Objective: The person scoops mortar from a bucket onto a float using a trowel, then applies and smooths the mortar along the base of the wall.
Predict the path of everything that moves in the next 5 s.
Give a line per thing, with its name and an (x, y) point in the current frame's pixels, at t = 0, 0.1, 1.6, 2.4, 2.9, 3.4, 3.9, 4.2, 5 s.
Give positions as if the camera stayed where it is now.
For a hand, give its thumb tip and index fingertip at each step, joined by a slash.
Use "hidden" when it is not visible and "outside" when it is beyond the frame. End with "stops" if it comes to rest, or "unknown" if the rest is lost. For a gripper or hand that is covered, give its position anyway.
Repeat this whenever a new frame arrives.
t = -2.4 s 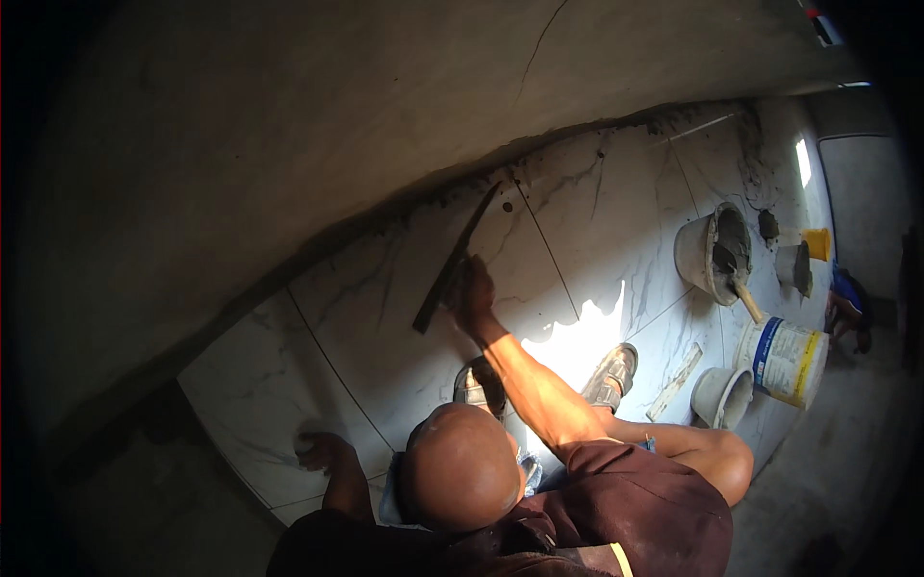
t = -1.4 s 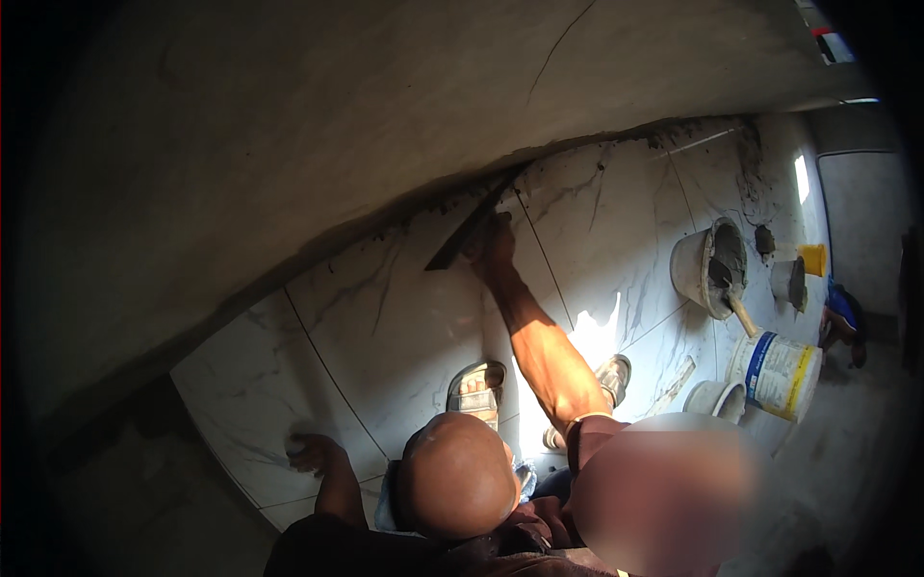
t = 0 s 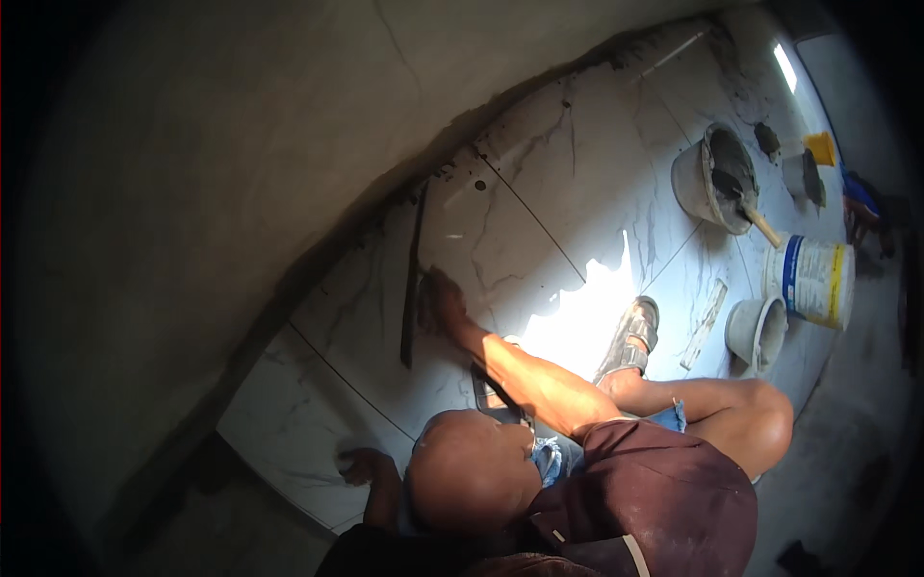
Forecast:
long flat plastering float: (413, 274) (444, 258) (432, 254) (413, 328) (418, 294) (380, 295) (413, 308) (388, 274) (423, 264)
left hand: (331, 450)/(328, 466) (354, 437)/(346, 450) (517, 438)/(510, 417) (358, 441)/(355, 456) stops
right hand: (434, 267)/(421, 284) (479, 244)/(464, 259) (455, 238)/(443, 249) (436, 308)/(431, 313) (438, 284)/(431, 294) (407, 285)/(394, 302) (432, 289)/(430, 310) (421, 250)/(406, 268) (446, 244)/(429, 258)

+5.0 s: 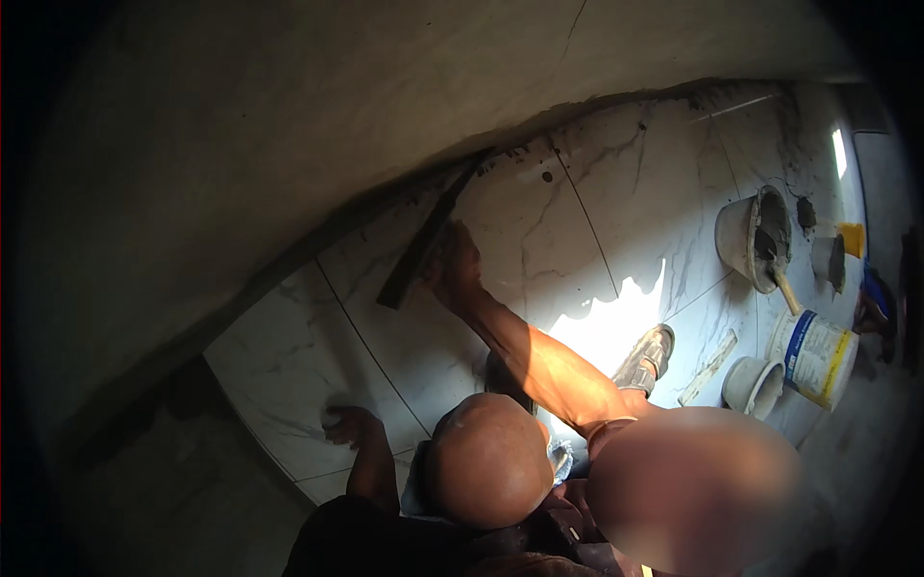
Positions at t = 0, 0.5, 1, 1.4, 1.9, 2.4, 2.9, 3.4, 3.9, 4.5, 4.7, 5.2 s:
long flat plastering float: (429, 235) (539, 224) (558, 164) (631, 132) (584, 122) (522, 134) (548, 129) (527, 142) (500, 158) (431, 200) (469, 166) (654, 126)
left hand: (329, 409)/(323, 429) (331, 411)/(326, 431) (334, 407)/(328, 425) (331, 410)/(325, 428) (334, 406)/(329, 426) (330, 416)/(327, 425) (411, 406)/(390, 389) (423, 506)/(393, 474) (581, 544)/(532, 523) unknown
right hand: (456, 219)/(436, 230) (552, 251)/(535, 265) (553, 190)/(564, 182) (625, 155)/(630, 140) (590, 153)/(588, 134) (539, 162)/(522, 138) (562, 144)/(542, 124) (539, 158)/(521, 140) (506, 171)/(490, 158) (446, 217)/(433, 204) (484, 187)/(476, 178) (652, 149)/(653, 139)

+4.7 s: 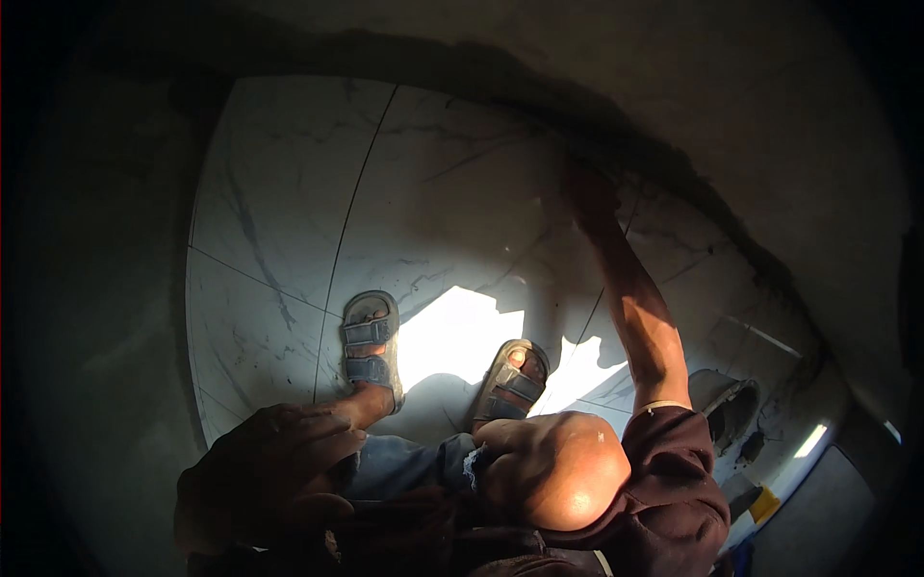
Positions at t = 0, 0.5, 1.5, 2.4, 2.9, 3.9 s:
long flat plastering float: (577, 144) (724, 262) (648, 161) (602, 131) (569, 114) (661, 193)
right hand: (571, 168)/(572, 158) (707, 275)/(714, 270) (641, 197)/(641, 172) (599, 174)/(600, 147) (569, 161)/(574, 134) (646, 221)/(653, 195)

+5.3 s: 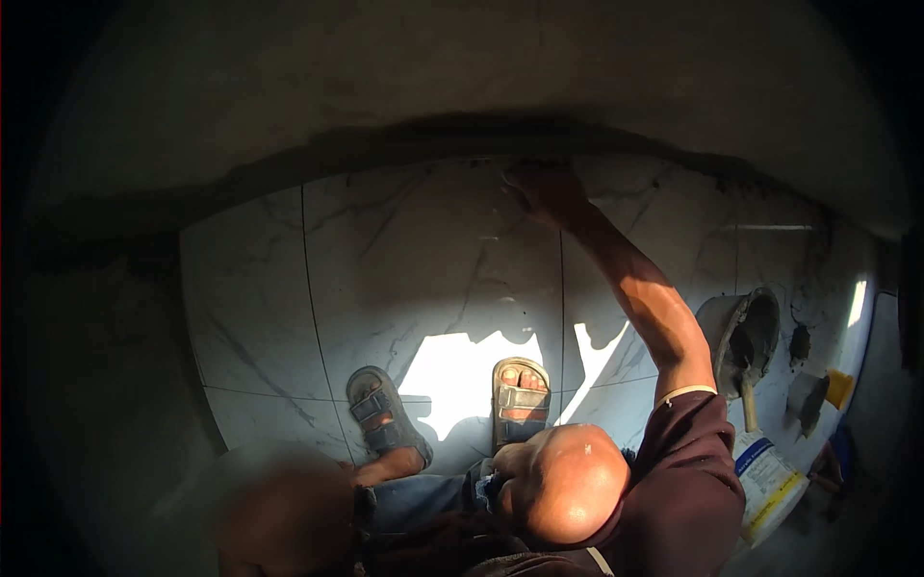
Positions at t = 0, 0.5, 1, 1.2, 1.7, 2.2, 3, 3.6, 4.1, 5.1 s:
long flat plastering float: (517, 151) (571, 146) (595, 137) (573, 139) (556, 139) (539, 142) (542, 147) (486, 272) (470, 279) (622, 284)
wooden-handled trowel: (746, 384) (746, 384) (746, 384) (746, 384) (746, 384) (746, 384) (746, 384) (746, 384) (756, 354) (740, 389)
right hand: (511, 187)/(507, 164) (587, 181)/(579, 159) (605, 183)/(599, 160) (585, 167)/(576, 141) (566, 167)/(561, 144) (551, 174)/(546, 149) (551, 184)/(556, 166) (483, 343)/(488, 307) (755, 345)/(770, 341) (735, 413)/(734, 412)

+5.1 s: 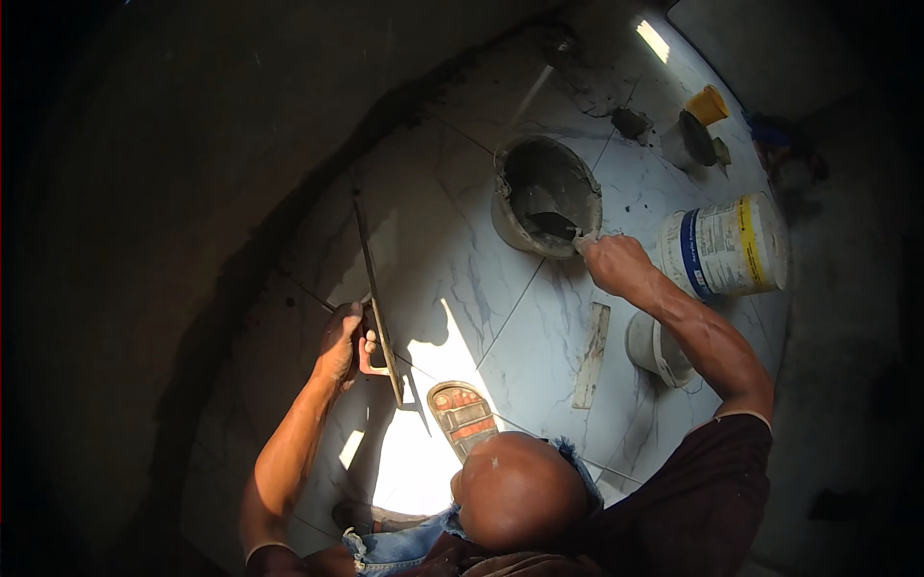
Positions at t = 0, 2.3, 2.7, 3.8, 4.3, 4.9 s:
long flat plastering float: (377, 303) (487, 284) (473, 288) (381, 258) (379, 227) (322, 256)
wooden-handled trowel: (577, 237) (566, 247) (590, 218) stops
left hand: (360, 305)/(369, 316) (462, 286)/(488, 290) (442, 296)/(472, 297) (366, 388)/(355, 389) (336, 487)/(335, 437) (369, 573)/(386, 516)
right hand: (598, 256)/(598, 256) (581, 307)/(594, 284) (620, 268)/(620, 240) (382, 253)/(372, 248) (379, 223)/(370, 218) (327, 256)/(324, 245)

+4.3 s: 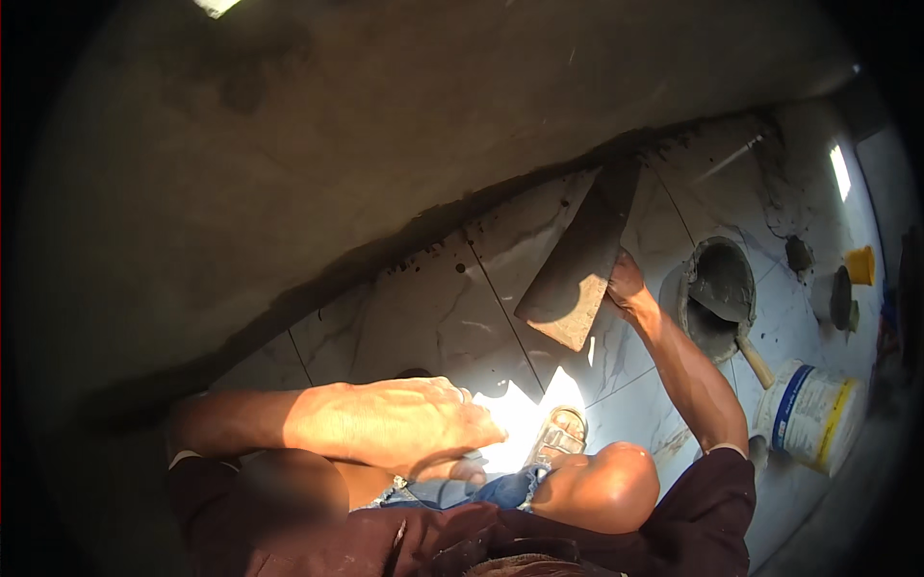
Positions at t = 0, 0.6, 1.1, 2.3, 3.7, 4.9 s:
long flat plastering float: (585, 260) (508, 246) (489, 224) (510, 222) (488, 212) (514, 203)
left hand: (475, 476)/(493, 434) (462, 553)/(512, 517) (446, 510)/(501, 468) (462, 510)/(524, 463) unknown
right hand: (587, 258)/(579, 246) (514, 250)/(512, 237) (504, 218)/(513, 207) (525, 219)/(536, 208) (506, 208)/(517, 202) (530, 203)/(537, 193)

